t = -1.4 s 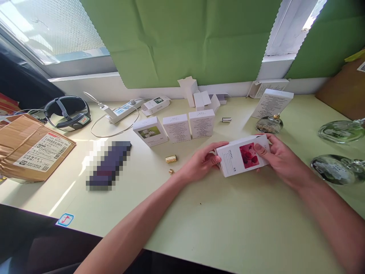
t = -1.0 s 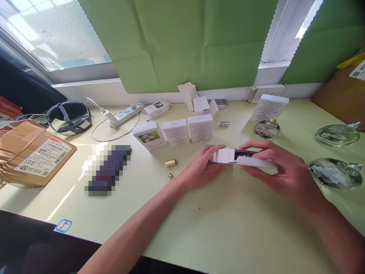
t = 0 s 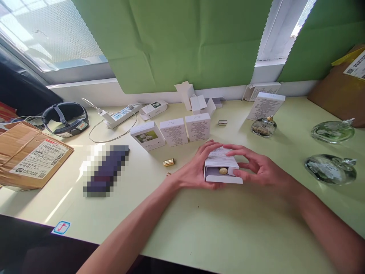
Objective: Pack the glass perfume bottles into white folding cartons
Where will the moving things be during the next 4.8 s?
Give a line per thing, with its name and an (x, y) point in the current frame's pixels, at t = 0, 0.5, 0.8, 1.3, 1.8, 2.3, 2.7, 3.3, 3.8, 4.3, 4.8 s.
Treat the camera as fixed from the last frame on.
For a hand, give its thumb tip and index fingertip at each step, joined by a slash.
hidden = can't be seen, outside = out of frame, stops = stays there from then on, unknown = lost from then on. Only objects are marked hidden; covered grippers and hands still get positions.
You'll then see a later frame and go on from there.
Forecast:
white perfume carton with red rose picture: (222, 166) (223, 165) (226, 161) (226, 162) (227, 160) (225, 160) (225, 160) (223, 161) (222, 162) (224, 161) (222, 157)
left hand: (222, 191)/(225, 146) (226, 188)/(226, 146) (215, 180)/(223, 152) (215, 172)/(224, 152) (218, 166)/(226, 152) (216, 165)/(229, 153) (223, 171)/(230, 153) (224, 176)/(229, 157) (223, 176)/(231, 159) (220, 166)/(230, 156) (222, 171)/(211, 136)
right hand: (235, 173)/(226, 157) (240, 176)/(233, 164) (243, 168)/(244, 169) (242, 182)/(249, 182) (240, 177)/(240, 167) (237, 166)/(235, 163) (240, 168)/(235, 166) (237, 170)/(233, 169) (236, 172)/(232, 173) (233, 164)/(232, 157) (233, 163)/(232, 140)

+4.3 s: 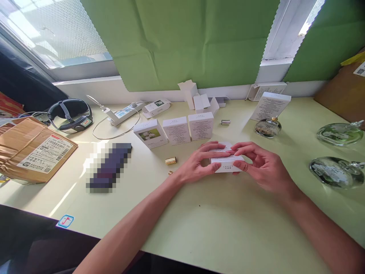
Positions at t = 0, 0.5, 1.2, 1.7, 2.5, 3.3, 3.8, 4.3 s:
white perfume carton with red rose picture: (227, 161) (225, 156) (229, 159) (223, 148) (218, 153) (231, 143) (191, 122) (168, 110)
left hand: (223, 166)/(232, 155) (224, 171)/(214, 135) (225, 163)/(222, 141) (218, 147)/(224, 130) (213, 160)/(210, 136) (215, 128)/(219, 130) unknown
right hand: (236, 164)/(235, 157) (235, 163)/(235, 139) (236, 160)/(231, 142) (227, 156)/(223, 148) (223, 160)/(218, 148) (233, 157)/(229, 140) (238, 151)/(232, 147) (238, 149)/(232, 148)

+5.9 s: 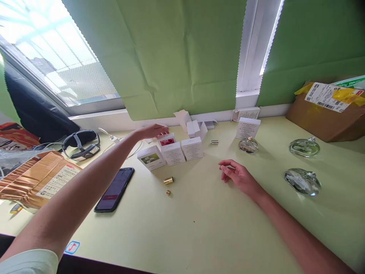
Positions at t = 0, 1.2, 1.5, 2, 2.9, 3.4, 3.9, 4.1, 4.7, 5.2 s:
white perfume carton with white gardenia picture: hidden (152, 115) (211, 138) (232, 169) (222, 171) (223, 167) (220, 168) (219, 167) (224, 175) (225, 172)
left hand: (169, 130)/(168, 135) (154, 120)/(140, 107) (195, 154)/(186, 125) (222, 190)/(217, 161) (220, 190)/(218, 164) (217, 182)/(216, 165) (215, 184)/(216, 166) (215, 182)/(213, 164) (223, 199)/(224, 169) (226, 202)/(225, 172)
right hand: (222, 167)/(219, 167) (223, 166)/(220, 166) (239, 156)/(228, 154) (253, 148)/(234, 152) (235, 159)/(234, 152) (242, 158)/(243, 154) (236, 166)/(232, 173) (236, 167)/(233, 172) (233, 164)/(236, 155) (233, 162)/(240, 151)

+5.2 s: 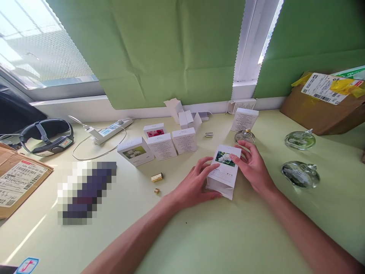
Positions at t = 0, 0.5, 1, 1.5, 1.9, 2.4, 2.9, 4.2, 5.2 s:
white perfume carton with white gardenia picture: (224, 167) (222, 163) (225, 152) (217, 149) (211, 148) stops
left hand: (221, 199)/(221, 167) (218, 184)/(207, 165) (214, 179)/(210, 164) (212, 176)/(201, 147) (209, 172)/(196, 143) (209, 172)/(210, 154) (209, 172)/(211, 155) stops
right hand: (230, 155)/(237, 143) (229, 156)/(234, 144) (230, 154)/(233, 143) (224, 163)/(223, 143) (224, 169)/(223, 148) (223, 172)/(217, 153) (221, 171)/(216, 154) (221, 173)/(217, 157) (222, 172)/(218, 159)

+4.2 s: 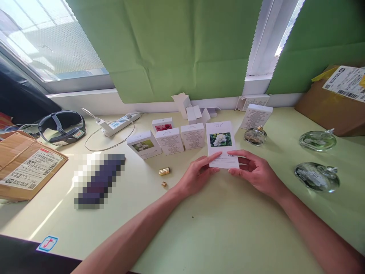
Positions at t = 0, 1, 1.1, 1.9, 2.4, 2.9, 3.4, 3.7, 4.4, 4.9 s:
white perfume carton with white gardenia picture: (222, 145) (223, 145) (223, 145) (229, 161) (217, 161) (217, 161) (217, 161) (216, 160) (213, 159) (220, 163)
plain white cardboard liner: (182, 104) (182, 104) (182, 104) (182, 104) (182, 104) (183, 104) (186, 63) (226, 163) (236, 157) (256, 144)
left hand: (218, 170)/(221, 153) (218, 171)/(221, 153) (217, 170)/(221, 154) (221, 175)/(216, 149) (204, 139)/(204, 129) (183, 103)/(181, 101) (176, 62)/(178, 63) (200, 144)/(211, 147) (219, 168)/(223, 149) (214, 172)/(220, 151)
right hand: (230, 170)/(227, 154) (232, 169)/(228, 156) (232, 169)/(228, 156) (233, 160)/(229, 152) (235, 157)/(234, 150) (235, 156)/(232, 155) (248, 147)/(245, 144) (263, 147)/(242, 141) (237, 163)/(233, 148) (260, 141)/(258, 134)

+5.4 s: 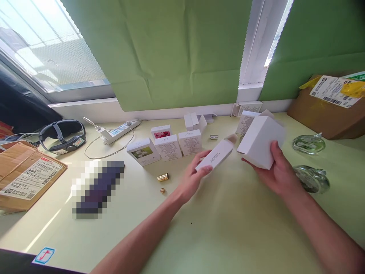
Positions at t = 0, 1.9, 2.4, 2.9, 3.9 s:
white perfume carton with white gardenia picture: (216, 156) (230, 172) (227, 176) (229, 177) (227, 180)
plain white cardboard liner: (262, 142) (289, 147) (255, 153) (241, 152) (232, 156)
left hand: (211, 166)/(213, 153) (220, 184)/(220, 158) (221, 183)/(222, 158) (222, 184)/(222, 160) (213, 171)/(217, 159)
right hand: (271, 140)/(257, 134) (270, 168)/(258, 171) (251, 167)/(259, 147) (247, 165)/(251, 150) (247, 163)/(242, 156)

